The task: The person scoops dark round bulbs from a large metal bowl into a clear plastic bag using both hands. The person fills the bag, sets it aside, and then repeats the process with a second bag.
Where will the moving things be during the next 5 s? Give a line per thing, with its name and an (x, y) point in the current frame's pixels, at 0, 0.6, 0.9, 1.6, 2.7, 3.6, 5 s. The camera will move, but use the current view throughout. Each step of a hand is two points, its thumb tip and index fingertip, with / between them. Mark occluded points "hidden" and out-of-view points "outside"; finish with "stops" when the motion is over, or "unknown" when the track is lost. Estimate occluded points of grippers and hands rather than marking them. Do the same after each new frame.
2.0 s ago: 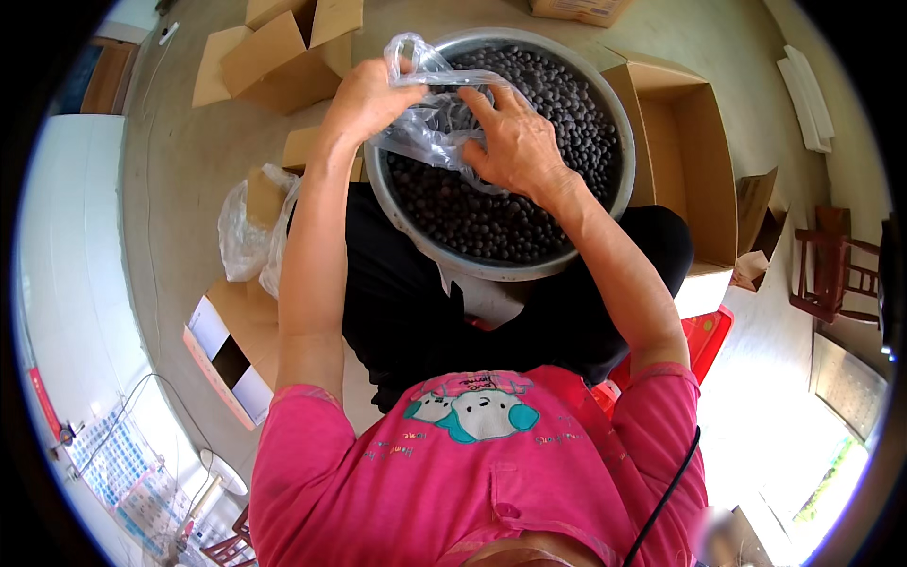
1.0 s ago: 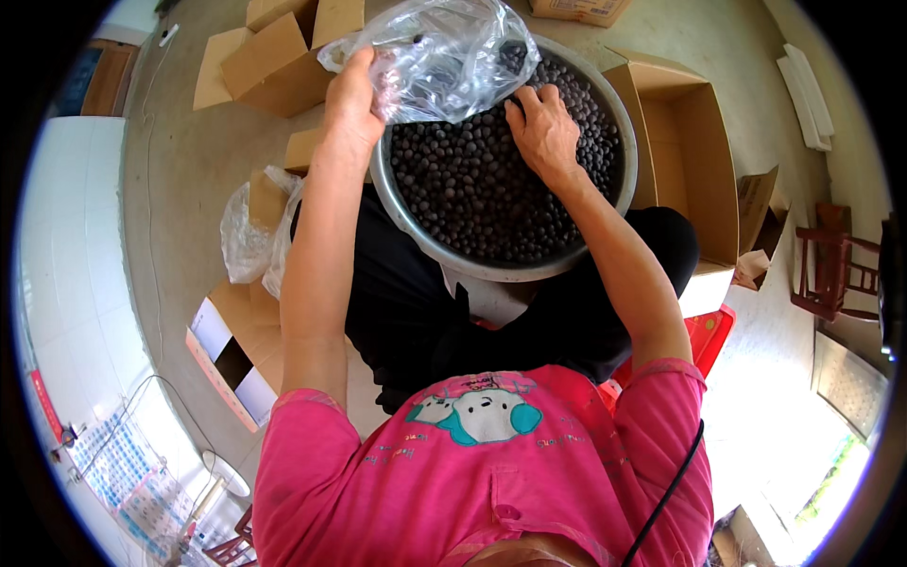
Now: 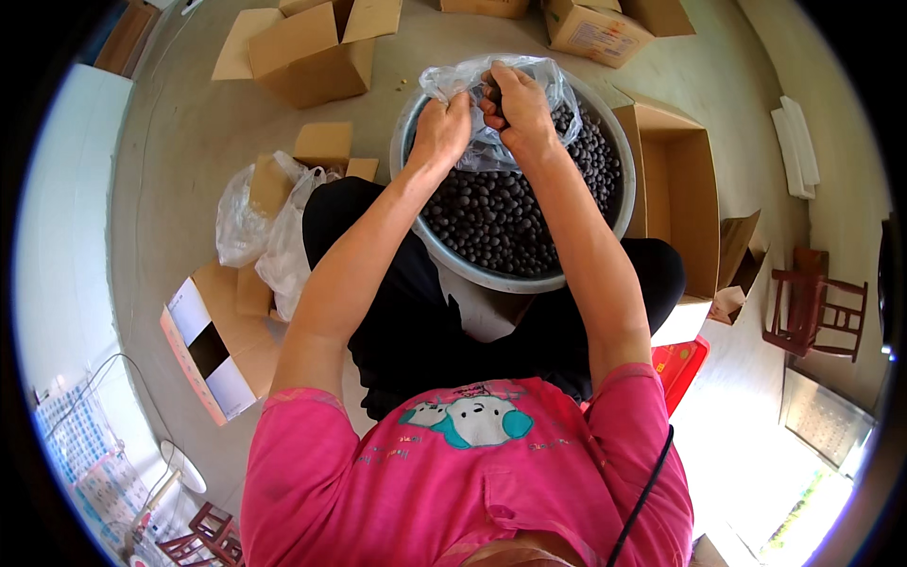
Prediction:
clear plastic bag: (505, 113) (506, 104) (499, 106) (483, 106) (512, 111) stops
handful of dark round bulbs: (492, 98) (479, 104) (482, 125) hidden hidden hidden hidden
left hand: (463, 90)/(464, 106) (458, 85)/(455, 86) (448, 81)/(456, 91) (443, 68)/(450, 79) (467, 73)/(475, 88) (470, 73)/(479, 88) (482, 78)/(493, 94)
right hand: (496, 63)/(486, 78) (475, 101)/(478, 99) (490, 134)/(483, 115) (512, 123)/(508, 99) (534, 163)/(553, 157) (535, 156)/(548, 155) (510, 73)/(506, 73)

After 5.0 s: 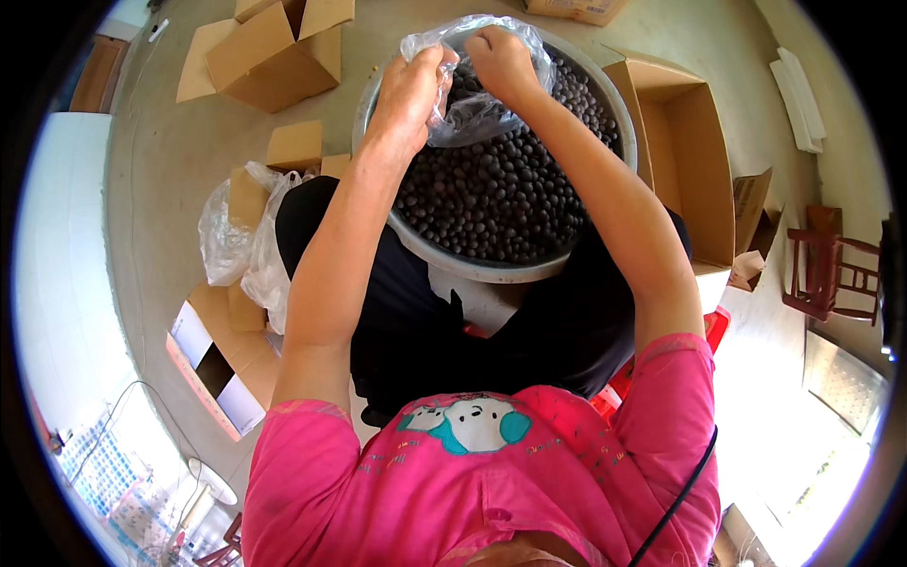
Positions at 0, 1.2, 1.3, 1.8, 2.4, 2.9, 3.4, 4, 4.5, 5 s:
right hand: (474, 38)/(472, 40) (469, 177)/(478, 160) (469, 174)/(479, 158) (468, 173)/(481, 163) (466, 163)/(486, 158) (501, 48)/(498, 80) (478, 40)/(465, 53) (558, 86)/(572, 83) (542, 104)/(559, 105) (539, 106)/(552, 105)

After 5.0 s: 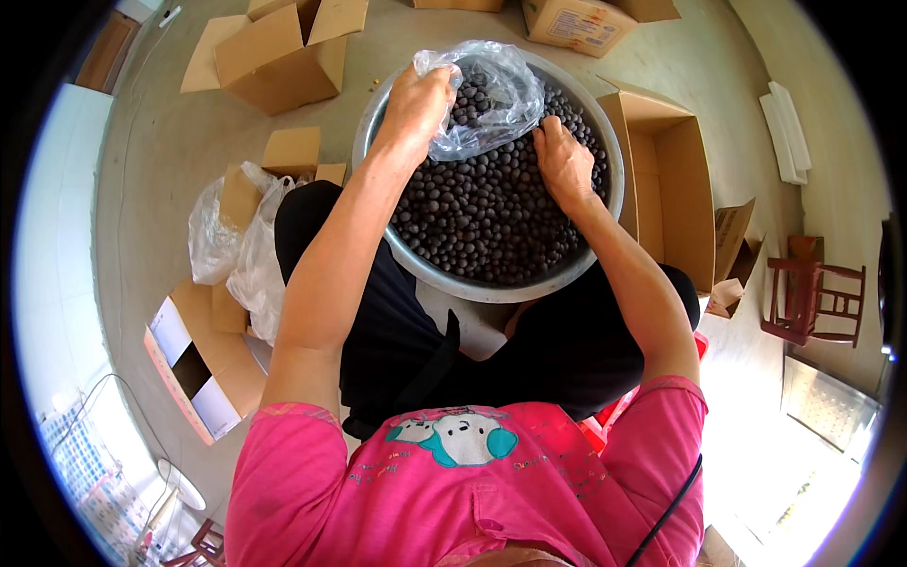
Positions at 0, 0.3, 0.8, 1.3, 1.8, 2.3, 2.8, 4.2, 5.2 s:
clear plastic bag: (485, 99) (484, 100) (469, 98) (465, 98) (472, 112) (481, 115) (484, 113) (465, 109) (480, 112)
left hand: (445, 68)/(459, 75) (443, 68)/(457, 75) (446, 65)/(459, 78) (438, 63)/(451, 77) (431, 65)/(436, 78) (420, 51)/(442, 69) (428, 57)/(446, 74) stops
right hand: (535, 132)/(548, 133) (541, 125)/(555, 130) (511, 62)/(502, 79) (487, 104)/(498, 86) (516, 127)/(526, 107) (547, 154)/(558, 150) (526, 145)/(542, 141) (468, 50)/(462, 64) (507, 162)/(526, 143)

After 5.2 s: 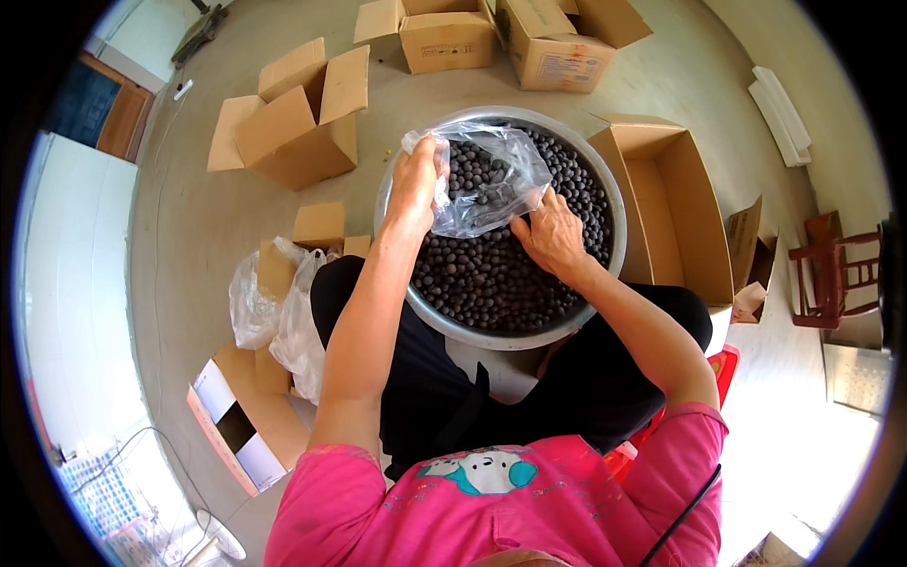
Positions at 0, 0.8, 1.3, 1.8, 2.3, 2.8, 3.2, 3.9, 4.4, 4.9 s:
right hand: (514, 217)/(529, 197) (518, 206)/(525, 200) (552, 170)/(563, 179) (474, 136)/(476, 150) (483, 139)/(484, 143) (554, 181)/(562, 172) (519, 203)/(533, 190) (539, 192)/(543, 191) (546, 130)/(550, 134) (457, 152)/(461, 144)

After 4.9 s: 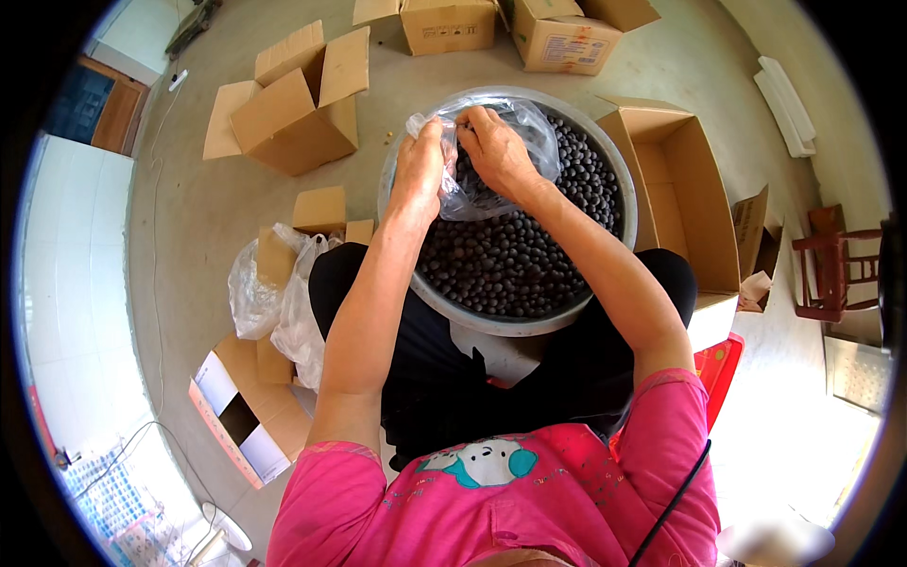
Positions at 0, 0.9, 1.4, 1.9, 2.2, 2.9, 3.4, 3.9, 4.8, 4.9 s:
right hand: (463, 132)/(467, 125) (481, 251)/(488, 236) (476, 254)/(485, 244) (474, 245)/(492, 240) (465, 248)/(486, 247) (474, 114)/(469, 124) (568, 145)/(572, 138) (529, 184)/(544, 175) (553, 97)/(553, 110) (542, 98)/(543, 111)

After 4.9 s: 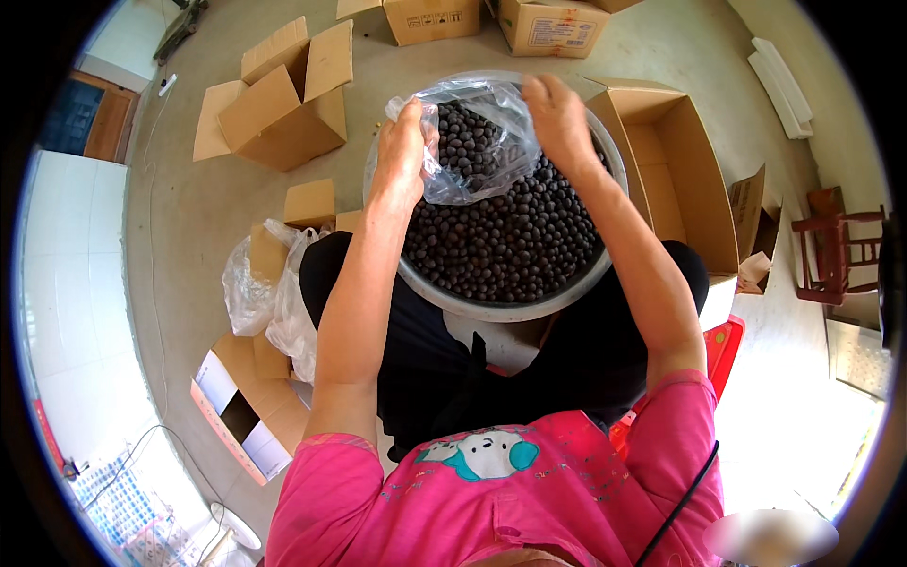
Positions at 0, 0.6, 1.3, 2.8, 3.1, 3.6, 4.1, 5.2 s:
right hand: (524, 80)/(526, 93) (465, 106)/(469, 107) (521, 168)/(534, 153) (534, 91)/(538, 103) (481, 90)/(480, 107) (446, 98)/(449, 107) (533, 114)/(538, 106) (519, 165)/(533, 161)

